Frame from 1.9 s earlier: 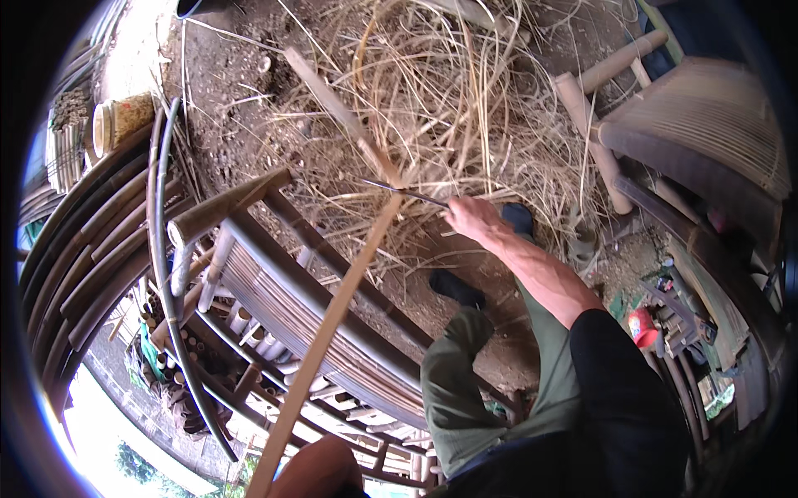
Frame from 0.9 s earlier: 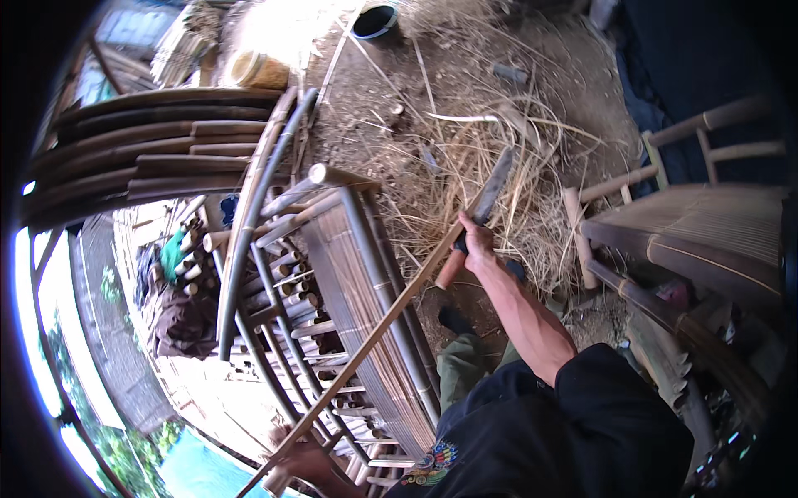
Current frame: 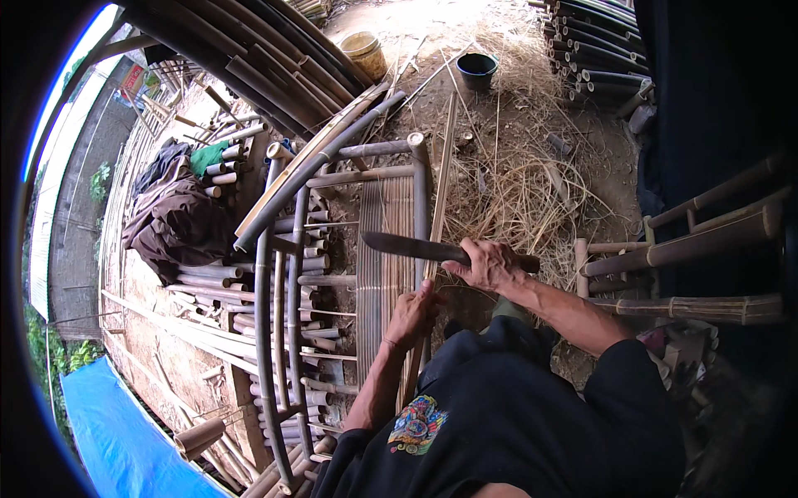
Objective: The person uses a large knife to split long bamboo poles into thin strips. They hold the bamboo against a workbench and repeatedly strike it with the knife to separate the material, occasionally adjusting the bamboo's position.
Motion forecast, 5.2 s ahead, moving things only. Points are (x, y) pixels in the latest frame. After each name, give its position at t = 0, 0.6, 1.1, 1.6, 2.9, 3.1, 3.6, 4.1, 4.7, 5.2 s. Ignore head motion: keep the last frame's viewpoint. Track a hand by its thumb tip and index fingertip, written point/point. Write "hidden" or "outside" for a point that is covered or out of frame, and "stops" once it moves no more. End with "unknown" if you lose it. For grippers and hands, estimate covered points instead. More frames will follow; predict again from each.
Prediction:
large knife with wooden handle: (443, 253) (482, 124) (471, 132) (448, 243) (521, 130) (475, 164) (508, 48) (452, 101) (451, 126) (462, 146)
long thin bamboo strip: (434, 249) (447, 266) (445, 249) (439, 220) (442, 246) (451, 217) (449, 229) (423, 211) (433, 188) (443, 179)
left hand: (428, 281)/(443, 304) (421, 365)/(428, 388) (422, 362)/(427, 387) (426, 291)/(432, 324) (421, 322)/(418, 315) (443, 258)/(438, 252) (397, 367)/(416, 364) (418, 284)/(428, 282) (426, 311)/(429, 306) (398, 357)/(405, 362)
right hand: (449, 263)/(473, 253) (497, 140)/(514, 147) (489, 147)/(502, 159) (461, 257)/(480, 234) (513, 145)/(509, 158) (455, 192)/(462, 207) (486, 56)/(493, 72) (474, 122)/(487, 126) (466, 141)/(490, 146) (491, 154)/(500, 141)

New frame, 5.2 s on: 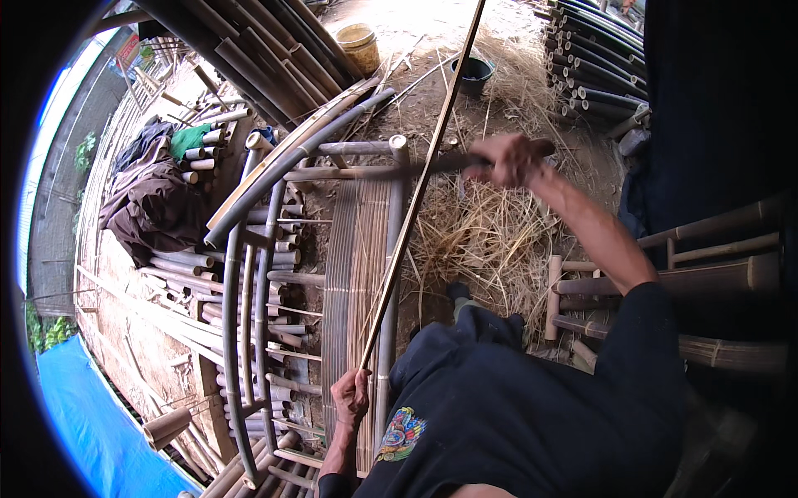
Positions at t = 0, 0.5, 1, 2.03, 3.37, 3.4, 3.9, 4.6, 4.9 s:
large knife with wooden handle: (443, 164) (411, 229) (458, 133) (461, 89) (469, 165) (466, 172) (516, 123) (445, 215) (539, 85)
long thin bamboo strip: (419, 193) (400, 200) (428, 203) (444, 168) (445, 225) (445, 225) (459, 228) (427, 204) (447, 225)
left hand: (359, 371)/(367, 375) (388, 266)/(400, 264) (402, 329)/(407, 313) (425, 234)/(431, 216) (438, 266)/(433, 255) (438, 269)/(432, 256) (418, 339)/(417, 329) (397, 308)/(399, 294) (387, 367)/(388, 353)
right hand: (471, 177)/(484, 161) (434, 251)/(456, 241) (471, 162)/(490, 165) (481, 141)/(493, 140) (479, 201)/(498, 207) (481, 198)/(501, 207) (527, 143)/(536, 156) (464, 237)/(481, 214) (549, 110)/(556, 132)

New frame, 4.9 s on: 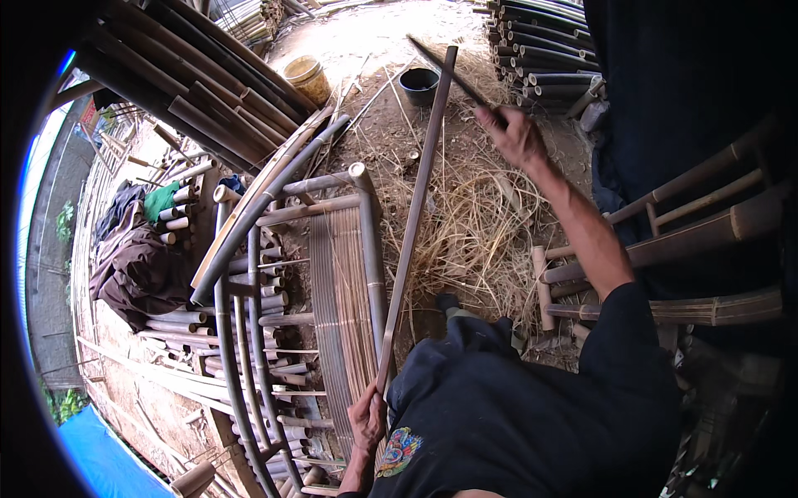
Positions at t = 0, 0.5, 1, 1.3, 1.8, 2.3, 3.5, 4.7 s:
large knife with wooden handle: (468, 90) (371, 288) (417, 151) (492, 75) (401, 209) (431, 106) (495, 251) (388, 151)
long thin bamboo strip: (408, 249) (373, 244) (403, 260) (424, 272) (402, 196) (422, 225) (364, 420) (304, 238)
left hand: (378, 395)/(377, 381) (359, 307)/(375, 291) (381, 364)/(389, 341) (382, 431)/(390, 409) (403, 255)/(412, 253) (420, 365)/(419, 353) (349, 366)/(356, 368) (282, 261)/(275, 274)
right hand: (482, 113)/(496, 132) (398, 299)/(414, 272) (444, 177)/(462, 174) (505, 92)/(515, 112) (422, 219)/(435, 204) (451, 121)/(462, 121) (500, 248)/(505, 251) (394, 164)/(402, 165)

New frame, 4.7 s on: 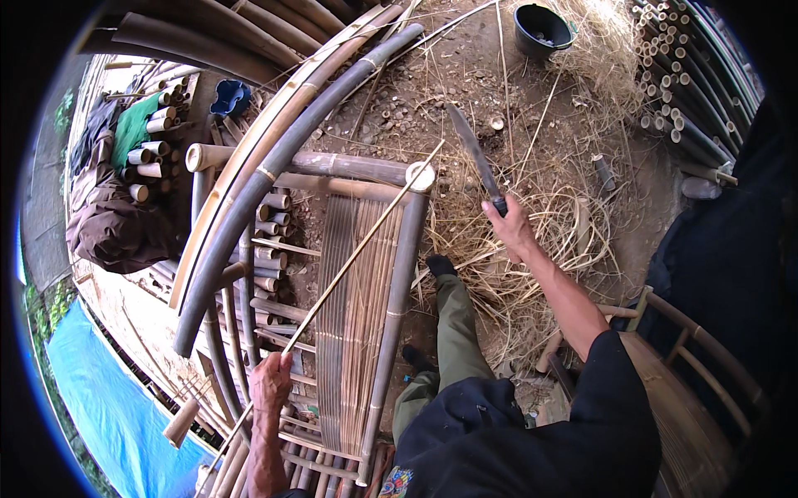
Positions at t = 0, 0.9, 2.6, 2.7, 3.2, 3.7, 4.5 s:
large knife with wooden handle: (484, 172) (441, 157) (448, 265) (437, 272) (388, 153) (265, 285) (254, 268)
long thin bamboo strip: (318, 303) (313, 295) outside outside (306, 430) (311, 409) (309, 399)
left hand: (288, 355)/(280, 369) (267, 362)/(257, 373) unknown
right hand: (486, 206)/(495, 207) (454, 190)/(462, 194) (444, 290)/(451, 294) (429, 293)/(438, 298) (366, 173)/(380, 183) (264, 291)/(283, 285) (254, 275)/(270, 269)

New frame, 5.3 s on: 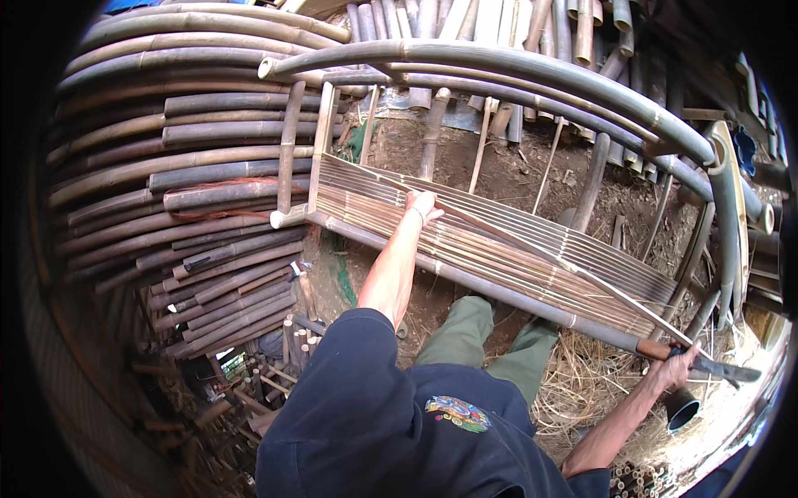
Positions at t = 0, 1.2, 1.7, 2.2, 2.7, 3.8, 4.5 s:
large knife with wooden handle: (706, 365) (656, 286) (652, 285) (663, 281) (665, 291) (357, 139) (404, 147)
long thin bamboo strip: (499, 235) (590, 234) (585, 235) (568, 222) (544, 216) (423, 174) (430, 180)
left hand: (437, 193)/(435, 194) (586, 235)/(567, 227) (586, 232)/(577, 209) (562, 237)/(562, 208) (533, 222)/(531, 198) (417, 183)/(402, 165) (399, 188)/(399, 168)
right hand: (699, 339)/(688, 341) (636, 315)/(653, 295) (632, 308)/(648, 294) (649, 301)/(662, 289) (656, 313)/(665, 298) (354, 151)/(359, 138) (403, 175)/(410, 148)

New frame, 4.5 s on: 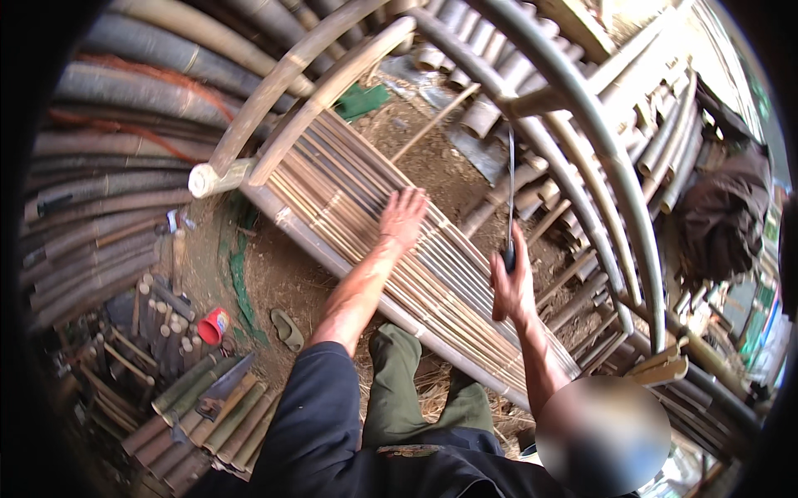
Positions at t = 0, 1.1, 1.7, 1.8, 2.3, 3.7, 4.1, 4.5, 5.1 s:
large knife with wooden handle: (510, 224) (402, 487) (428, 476) (462, 475) (556, 474) outside outside outside outside
dark half-split bamboo pole: (603, 281) (603, 281) (612, 373) (614, 384) (586, 417) (613, 435) outside outside outside
left hand: (414, 221)/(425, 196) (644, 319)/(627, 304) (654, 444)/(653, 441) (645, 467)/(646, 468) outside unknown
right hand: (493, 260)/(513, 229) (414, 482)/(407, 484) (426, 475)/(420, 476) (452, 478)/(446, 479) (543, 477)/(540, 476) outside outside outside outside

